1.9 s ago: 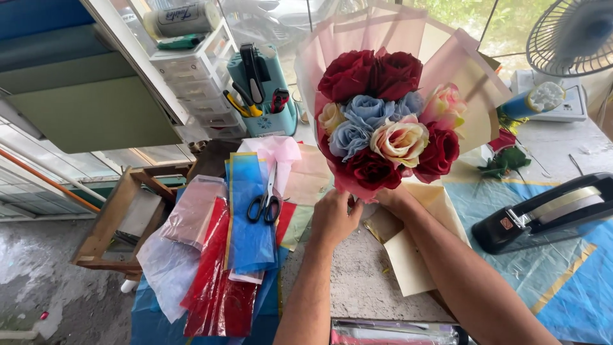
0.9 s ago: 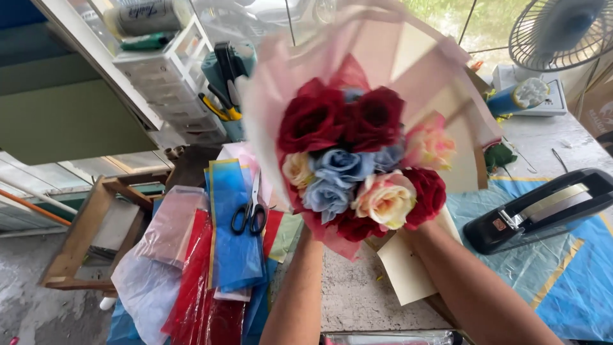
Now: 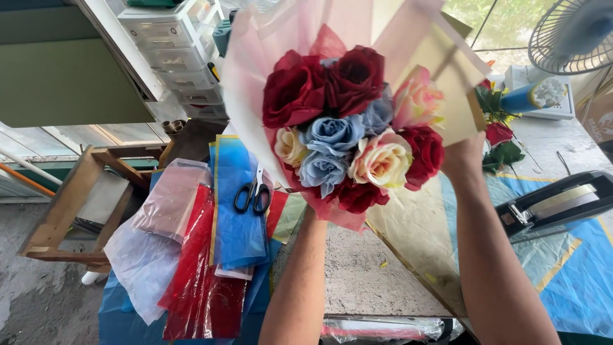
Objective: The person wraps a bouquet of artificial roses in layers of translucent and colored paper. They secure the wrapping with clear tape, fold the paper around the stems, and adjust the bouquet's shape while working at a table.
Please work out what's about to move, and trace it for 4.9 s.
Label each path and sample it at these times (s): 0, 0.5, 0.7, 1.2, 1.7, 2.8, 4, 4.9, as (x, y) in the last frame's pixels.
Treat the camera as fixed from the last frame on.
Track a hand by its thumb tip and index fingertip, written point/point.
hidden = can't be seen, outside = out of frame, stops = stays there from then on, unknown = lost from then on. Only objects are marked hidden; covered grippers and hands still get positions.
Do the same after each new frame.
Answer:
wrapped bouquet of artificial roses: (350, 120) (332, 100) (331, 95) (305, 96) (294, 94) (309, 93) (292, 92) (327, 84)
folded cream wrapping paper: (426, 177) (392, 177) (393, 174) (439, 106) (385, 132) (386, 142) (374, 150) (368, 169)
left hand: (324, 167)/(325, 155) (342, 159)/(332, 143) (350, 162)/(340, 146) (340, 156)/(334, 144) (325, 164)/(325, 159) (348, 144)/(340, 140) (342, 141)/(333, 126) (367, 122)/(366, 112)
right hand: (432, 125)/(446, 110) (412, 146)/(420, 118) (416, 136)/(421, 115) (481, 101)/(487, 103) (383, 160)/(380, 155) (390, 153)/(405, 135) (383, 152)/(380, 123) (364, 148)/(386, 108)

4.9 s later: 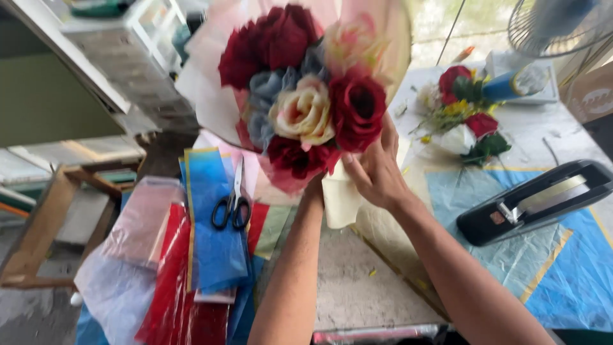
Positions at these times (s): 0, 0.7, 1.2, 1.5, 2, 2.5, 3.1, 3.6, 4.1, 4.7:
wrapped bouquet of artificial roses: (302, 91) (325, 90) (342, 88) (343, 81) (330, 85) (330, 89) (367, 88) (381, 90) (378, 103) (377, 102)
folded cream wrapping paper: (345, 192) (337, 195) (338, 195) (359, 185) (341, 199) (362, 185) (355, 197) (353, 206) (364, 201) (353, 197)
left hand: (347, 129)/(346, 118) (335, 164)/(336, 147) (339, 155)/(344, 153) (333, 153)/(338, 154) (343, 152)/(346, 149) (344, 152)/(345, 157) (352, 156)/(363, 152) (347, 157)/(353, 151) (360, 180)/(357, 155) (352, 169)/(347, 151)
right hand: (345, 161)/(365, 116) (340, 172)/(341, 129) (342, 168)/(336, 148) (360, 144)/(359, 140) (340, 166)/(334, 155) (371, 139)/(366, 148) (347, 161)/(347, 142) (349, 174)/(349, 147) (369, 164)/(366, 141) (356, 160)/(355, 140)

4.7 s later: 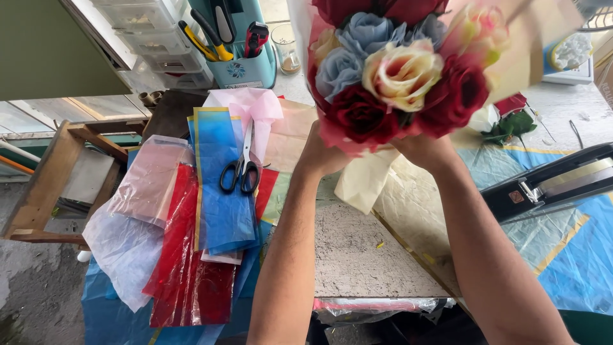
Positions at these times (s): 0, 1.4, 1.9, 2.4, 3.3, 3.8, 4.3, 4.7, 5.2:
wrapped bouquet of artificial roses: (404, 72) (279, 52) (266, 53) (290, 59) (283, 61) (282, 58) (307, 64) (311, 64) (316, 60)
folded cream wrapping paper: (369, 174) (348, 138) (342, 139) (364, 158) (385, 135) (388, 128) (388, 111) (377, 128) (376, 143)
left hand: (370, 144)/(367, 125) (330, 106)/(332, 114) (321, 108)/(323, 109) (349, 110)/(349, 100) (338, 107)/(334, 94) (334, 107)/(334, 104) (363, 110)/(358, 93) (357, 117)/(353, 105) (359, 105)/(353, 93)
right hand: (375, 136)/(376, 113) (367, 132)/(379, 125) (380, 134)/(378, 116) (371, 133)/(367, 111) (404, 130)/(398, 123) (413, 118)/(409, 108) (405, 119)/(384, 97) (391, 126)/(373, 102) (370, 121)/(362, 114)

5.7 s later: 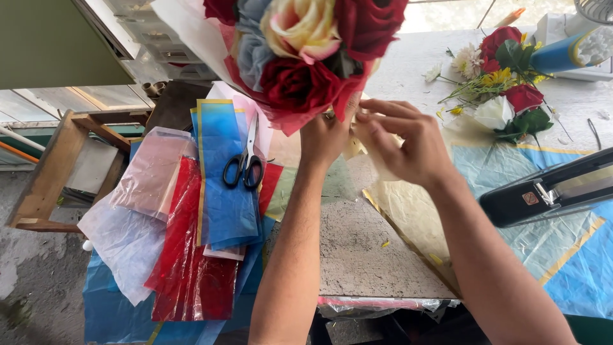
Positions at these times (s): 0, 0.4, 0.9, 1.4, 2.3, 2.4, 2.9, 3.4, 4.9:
wrapped bouquet of artificial roses: (302, 53) (330, 59) (356, 65) (391, 74) (481, 47) (485, 48) (491, 48) (527, 51) (556, 5)
folded cream wrapping paper: (372, 144) (377, 157) (374, 177) (372, 183) (381, 150) (379, 150) (385, 153) (357, 137) (436, 104)
translucent cream sheet with gold edge: (417, 213) (417, 213) (417, 213) (417, 213) (417, 213) (417, 213) (417, 213) (417, 213) (487, 289)
left hand: (356, 97)/(352, 89) (367, 115)/(364, 104) (380, 129)/(374, 106) (390, 131)/(380, 112) (381, 127)/(369, 130) (379, 123)/(366, 133) (386, 150)/(376, 122) (314, 119)/(310, 108) (403, 227)/(386, 219)
right hand: (368, 129)/(359, 117) (369, 125)/(377, 111) (358, 148)/(363, 115) (364, 138)/(364, 116) (393, 97)/(399, 97) (395, 96)/(402, 93) (401, 99)/(408, 93) (447, 81)/(459, 85) (443, 93)/(447, 97)

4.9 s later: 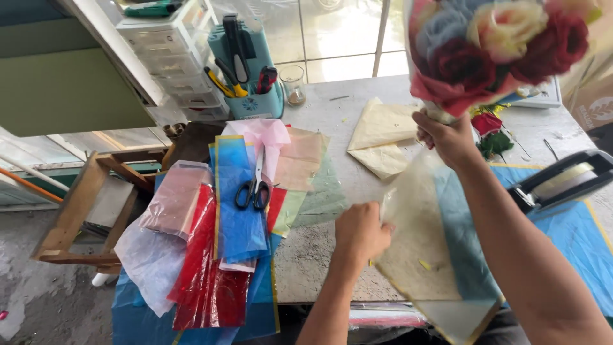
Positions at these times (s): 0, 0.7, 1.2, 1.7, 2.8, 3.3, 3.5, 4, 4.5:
wrapped bouquet of artificial roses: (488, 48) (358, 102) (370, 104) (364, 113) stops
translucent cream sheet with gold edge: (443, 244) (341, 282) (345, 254) (354, 230) (339, 215) (326, 223) (317, 225) (314, 219) (315, 215)
left hand: (391, 228)/(376, 223) (276, 313)/(263, 320) (268, 273)/(270, 271) (277, 210)/(263, 224) (316, 301)/(324, 280) (292, 285)/(289, 276) (290, 293)/(259, 249) (271, 286)/(233, 254) (347, 263)/(325, 229)
right hand: (415, 115)/(419, 117) (375, 164)/(382, 166) (369, 164)/(381, 182) (403, 188)/(379, 182) (394, 214)/(388, 205) (376, 204)/(378, 207) (360, 206)/(360, 185) (355, 208)/(355, 193) (355, 210)/(352, 199)

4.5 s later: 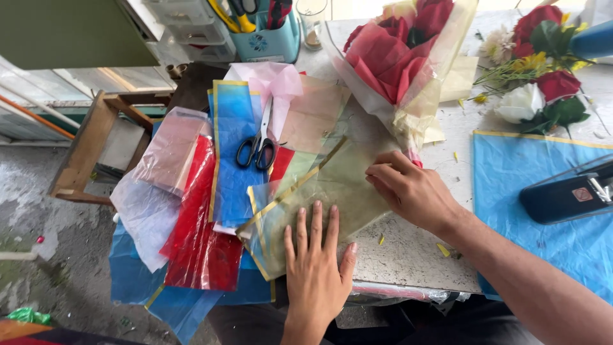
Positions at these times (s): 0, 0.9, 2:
translucent cream sheet with gold edge: (316, 201) (320, 210) (323, 216)
left hand: (357, 246)/(335, 206) (349, 251)/(335, 219) (342, 276)/(325, 238)
right hand: (372, 187)/(370, 174) (357, 246)/(337, 199) (354, 263)/(322, 214)

